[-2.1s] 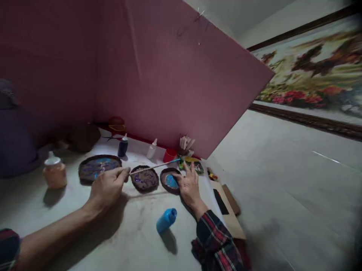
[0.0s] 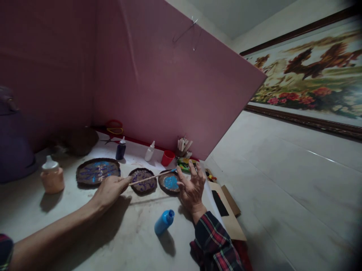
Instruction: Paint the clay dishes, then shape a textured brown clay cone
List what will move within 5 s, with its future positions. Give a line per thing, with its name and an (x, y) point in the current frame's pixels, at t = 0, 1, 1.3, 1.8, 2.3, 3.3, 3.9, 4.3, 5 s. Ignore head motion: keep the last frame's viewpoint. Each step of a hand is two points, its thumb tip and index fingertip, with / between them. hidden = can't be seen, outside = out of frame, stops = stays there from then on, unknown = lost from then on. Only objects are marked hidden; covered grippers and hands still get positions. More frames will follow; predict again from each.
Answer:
thin wooden paintbrush: (154, 177) (152, 170) (152, 170) (154, 175) (155, 178) (153, 172) stops
right hand: (178, 182)/(177, 168) (182, 180)/(177, 178) (183, 180)/(179, 179) (194, 182)/(184, 175) (177, 192)/(173, 174) (187, 183)/(179, 185) (181, 185)/(177, 181) (188, 184)/(178, 177) (168, 185)/(164, 180)

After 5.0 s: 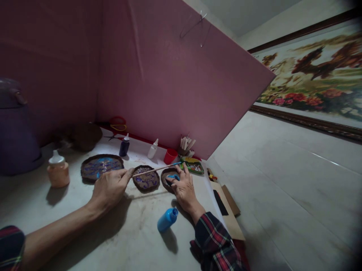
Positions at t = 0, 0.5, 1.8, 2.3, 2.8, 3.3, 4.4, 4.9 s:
thin wooden paintbrush: (157, 169) (157, 169) (156, 167) (156, 167) (157, 172) (158, 174) (158, 173) (155, 162)
right hand: (171, 183)/(167, 178) (183, 181)/(172, 184) (172, 182)/(167, 176) (175, 183)/(167, 184) (192, 184)/(181, 174) (174, 185)/(172, 171) (177, 185)/(177, 168) (181, 179)/(175, 173)

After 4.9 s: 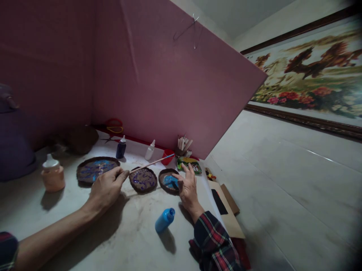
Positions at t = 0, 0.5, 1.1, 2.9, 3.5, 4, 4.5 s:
right hand: (178, 179)/(173, 174) (176, 177)/(171, 175) (174, 177)/(170, 176) (178, 173)/(171, 172) (177, 173)/(170, 172) (177, 175)/(170, 174) (188, 173)/(176, 172)

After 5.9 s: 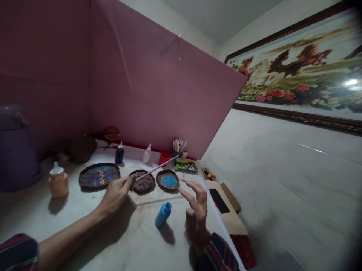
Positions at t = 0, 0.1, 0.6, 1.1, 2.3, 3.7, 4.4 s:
thin wooden paintbrush: (157, 168) (154, 166) (140, 153) (156, 152) (166, 152) stops
left hand: (136, 176)/(132, 190) (135, 176)/(132, 188) (115, 160)/(114, 161) (149, 148)/(149, 152) (161, 218)/(166, 192) (163, 222)/(165, 214) (159, 222)/(164, 209)
right hand: (191, 212)/(179, 190) (192, 211)/(180, 189) (193, 202)/(182, 187) (198, 202)/(186, 187) (201, 224)/(179, 202) (187, 233)/(169, 210) (183, 236)/(173, 208)

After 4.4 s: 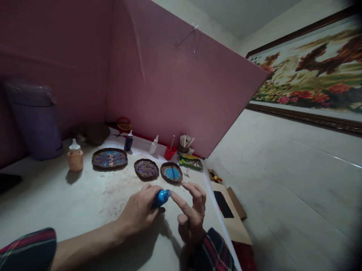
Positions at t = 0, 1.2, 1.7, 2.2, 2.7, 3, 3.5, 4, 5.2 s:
light blue paint bottle: (161, 199) (160, 198) (158, 197) (156, 195) (159, 200) (155, 195) (155, 190) stops
white nozzle cap: (187, 172) (187, 172) (187, 172) (187, 172) (187, 172) (188, 170) (165, 178) (158, 184) (157, 184)
right hand: (179, 220)/(172, 193) (200, 186)/(173, 189) (199, 188)/(171, 194) (202, 180)/(180, 177) (189, 173)/(190, 162) (187, 172)/(187, 163) (165, 182)/(167, 163) (159, 186)/(158, 167) (161, 184)/(158, 163)

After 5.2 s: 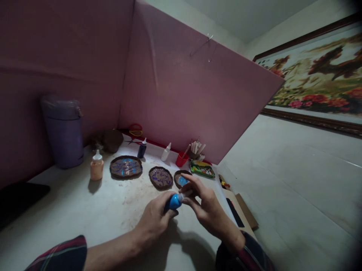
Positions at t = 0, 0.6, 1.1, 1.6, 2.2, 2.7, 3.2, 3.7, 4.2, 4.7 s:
light blue paint bottle: (174, 202) (170, 195) (161, 145) (160, 151) (158, 154) stops
white nozzle cap: (181, 198) (180, 186) (164, 138) (162, 143) stops
left hand: (174, 210)/(179, 198) (176, 201)/(177, 194) (164, 150)/(161, 144) (165, 147)/(161, 143) (152, 195)/(159, 185) (141, 192)/(147, 186) (141, 190)/(146, 185) (140, 187)/(145, 182) (140, 189)/(145, 182) (138, 191)/(142, 186)
right hand: (185, 198)/(181, 176) (192, 186)/(198, 174) (196, 195)/(197, 185) (199, 193)/(198, 185) (188, 194)/(187, 186) (190, 203)/(190, 192) (188, 199)/(189, 200) (191, 196)/(188, 195) (197, 188)/(188, 193) (192, 189)/(191, 189)

